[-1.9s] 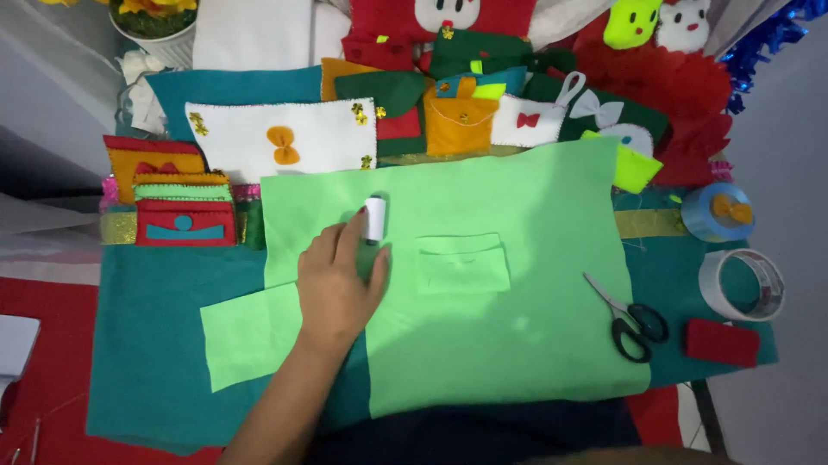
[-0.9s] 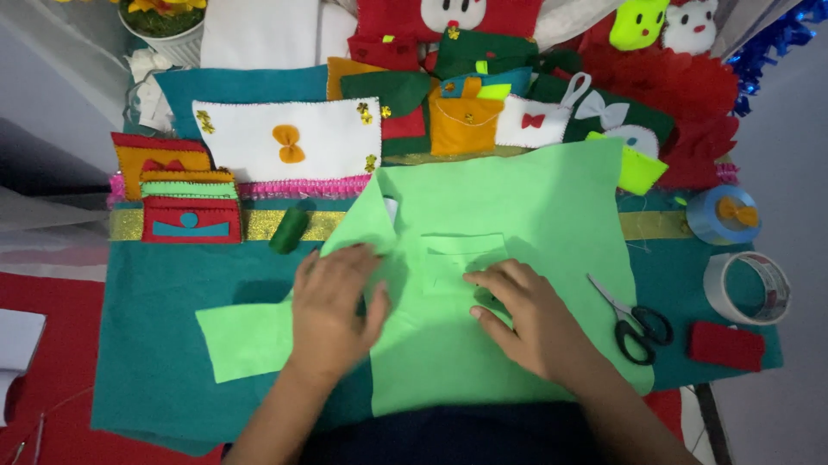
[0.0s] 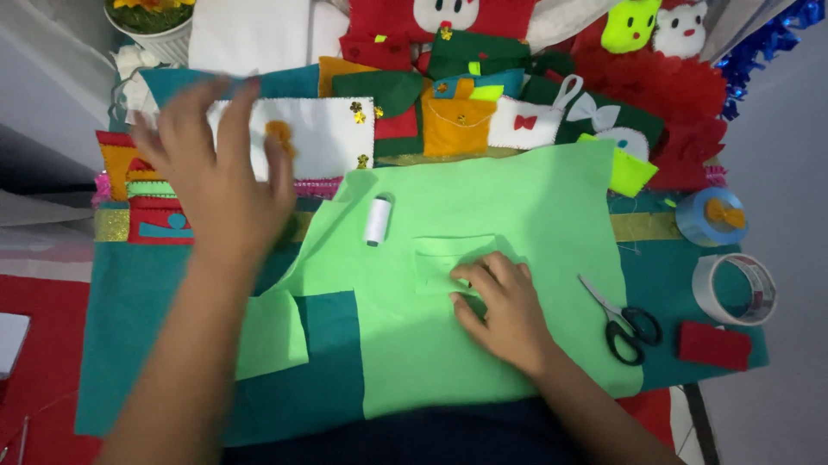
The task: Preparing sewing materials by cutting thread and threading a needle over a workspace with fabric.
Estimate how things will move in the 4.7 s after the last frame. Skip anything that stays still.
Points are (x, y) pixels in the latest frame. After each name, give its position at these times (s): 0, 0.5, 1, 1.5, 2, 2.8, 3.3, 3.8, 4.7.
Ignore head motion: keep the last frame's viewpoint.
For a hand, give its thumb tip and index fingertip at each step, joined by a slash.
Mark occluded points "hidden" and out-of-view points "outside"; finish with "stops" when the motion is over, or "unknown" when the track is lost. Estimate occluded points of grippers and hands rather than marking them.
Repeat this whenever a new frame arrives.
white thread spool: (376, 221) (376, 221) (365, 209) (246, 200) (241, 208) (245, 214) stops
left hand: (271, 141)/(267, 109) (379, 243)/(346, 195) (359, 234)/(351, 208) (259, 221)/(237, 218) (243, 222)/(229, 221) (449, 337)/(445, 278) (329, 261)/(266, 218) (316, 259)/(255, 228) (385, 309)/(378, 293)
right hand: (457, 295)/(452, 275) (458, 295)/(454, 275) (458, 292)/(449, 281) (457, 291)/(452, 280) (458, 293)/(454, 280) (463, 290)/(454, 279) (462, 291)/(460, 279) (616, 250)/(620, 241) (690, 286)/(674, 286)

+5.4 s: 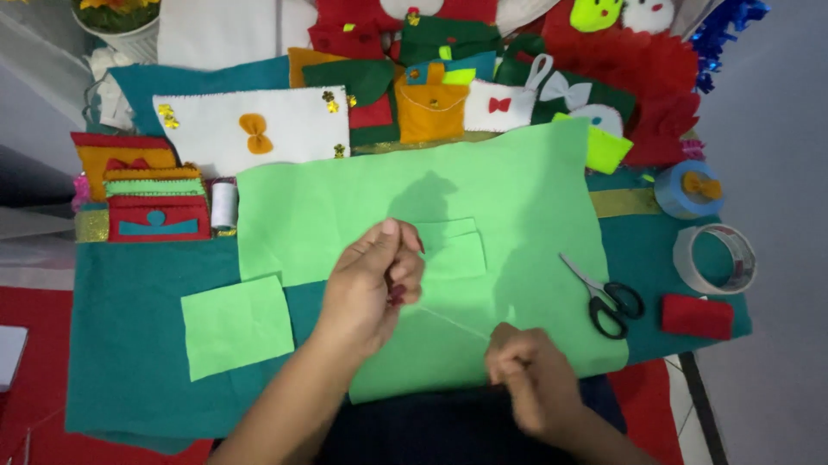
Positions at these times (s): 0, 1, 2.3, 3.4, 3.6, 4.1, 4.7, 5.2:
black-handled scissors: (603, 297) (603, 297) (603, 297) (645, 251) (651, 255) (650, 284) (511, 342) (512, 334)
sewing needle with thread: (417, 304) hidden hidden hidden hidden (535, 237) (480, 247) (483, 265)
left hand: (395, 222)/(410, 255) (350, 215)/(441, 213) (449, 364)/(435, 380) (494, 256)/(488, 255) (507, 264)/(496, 265) (524, 226)/(529, 238) (456, 252)/(465, 244) (469, 266)/(475, 251)
right hand: (507, 359)/(498, 363) (567, 296)/(556, 299) (613, 249)/(625, 247) (638, 281)/(667, 251) (643, 282)/(668, 256) (624, 310)/(616, 292) (543, 362)/(494, 372) (531, 353)/(493, 366)

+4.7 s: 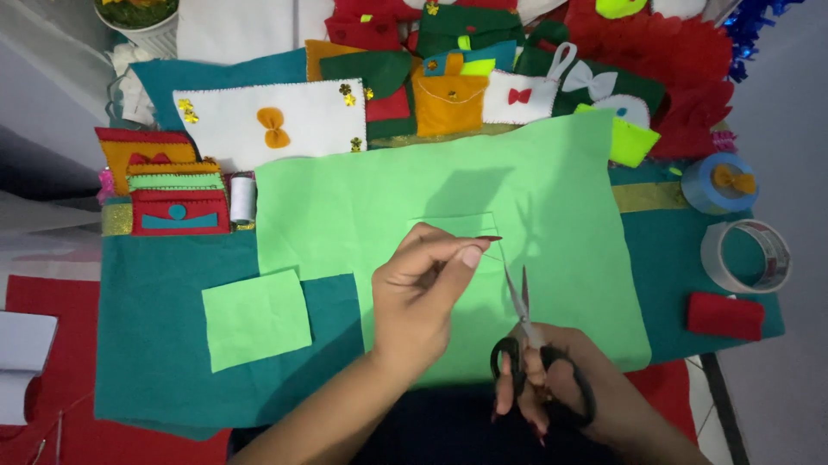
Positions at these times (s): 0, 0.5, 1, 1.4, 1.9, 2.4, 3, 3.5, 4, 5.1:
black-handled scissors: (530, 346) (531, 337) (534, 332) (568, 313) (608, 215) stops
sewing needle with thread: (498, 248) (501, 266) (499, 267) (491, 266) (497, 271) (492, 279) (470, 312) (459, 313) (452, 314) (460, 298)
left hand: (473, 253)/(483, 244) (487, 267)/(493, 252) (482, 268)/(489, 254) (472, 264)/(478, 252) (480, 269)/(487, 255) (472, 271)/(480, 265) (462, 293)/(467, 295) (437, 299)/(445, 304) (439, 302)/(448, 301) (455, 302)/(466, 301)
right hand: (564, 369)/(511, 375) (551, 358)/(510, 369) (546, 355)/(513, 365) (555, 348)/(565, 299) (562, 279)/(571, 245) (571, 269)/(571, 267) (502, 308)/(497, 310) (491, 337)/(492, 335) (666, 314)/(662, 308) (467, 292)/(458, 284)

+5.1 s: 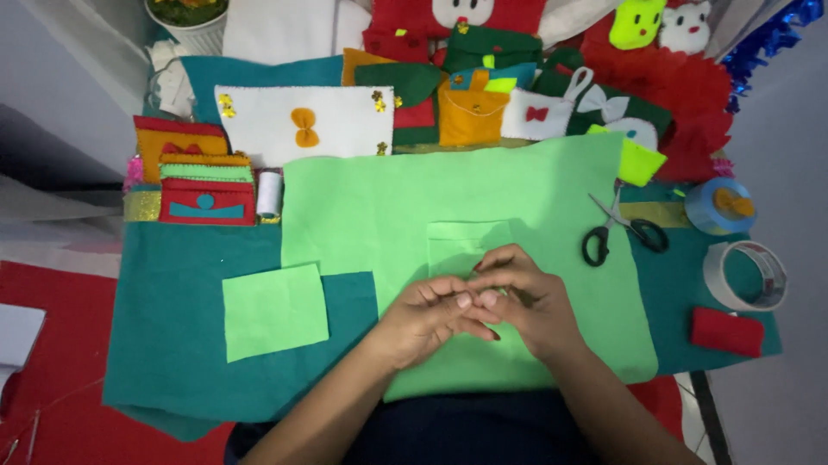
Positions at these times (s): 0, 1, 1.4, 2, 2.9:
dark green thread spool: hidden hidden (294, 210) (287, 210) (318, 183)
sewing needle with thread: (476, 294) (514, 243) stops
left hand: (471, 298)/(481, 299) (278, 236)/(257, 253) (312, 246)/(307, 238) (286, 231)/(286, 209) (324, 207)/(330, 190)
right hand: (483, 289)/(475, 281) (525, 228)/(518, 226) stops

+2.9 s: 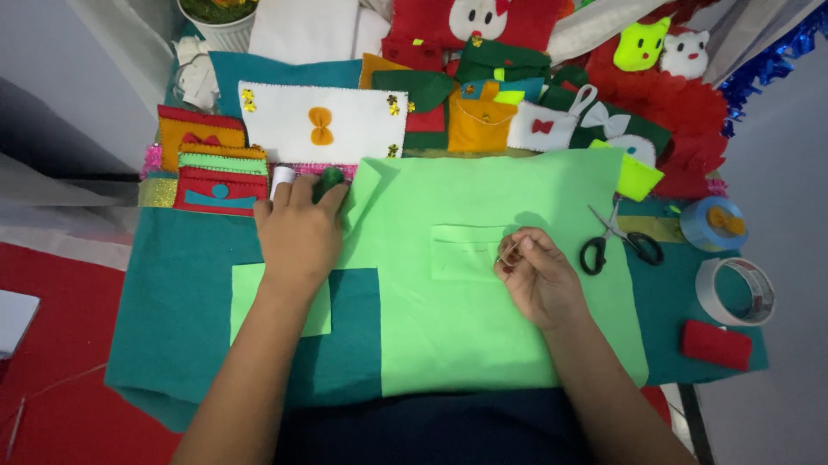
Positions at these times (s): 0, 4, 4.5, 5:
dark green thread spool: (329, 185) (294, 194) stops
right hand: (523, 239)/(515, 236) (512, 253)/(513, 243) stops

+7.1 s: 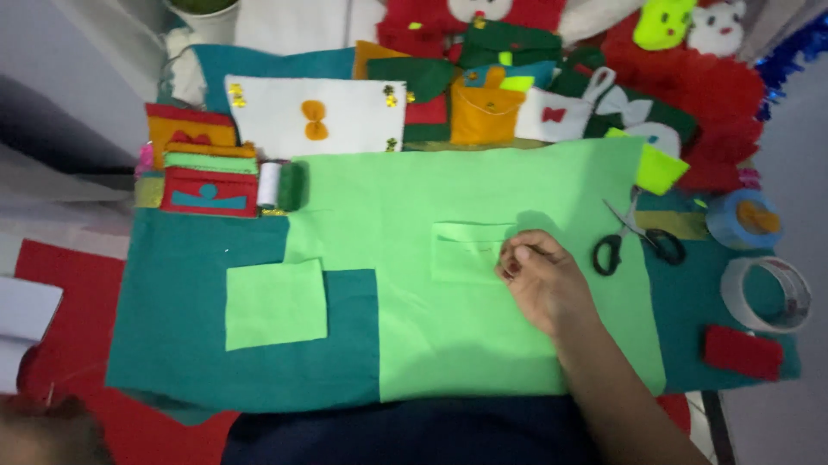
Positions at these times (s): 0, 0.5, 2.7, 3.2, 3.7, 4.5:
left hand: (27, 434)/(36, 448) (234, 242)/(228, 275) unknown
right hand: (518, 253)/(517, 243) (516, 250)/(510, 248) (508, 262)/(504, 257) (507, 260)/(505, 256) (519, 261)/(518, 261) (524, 257)/(520, 247)

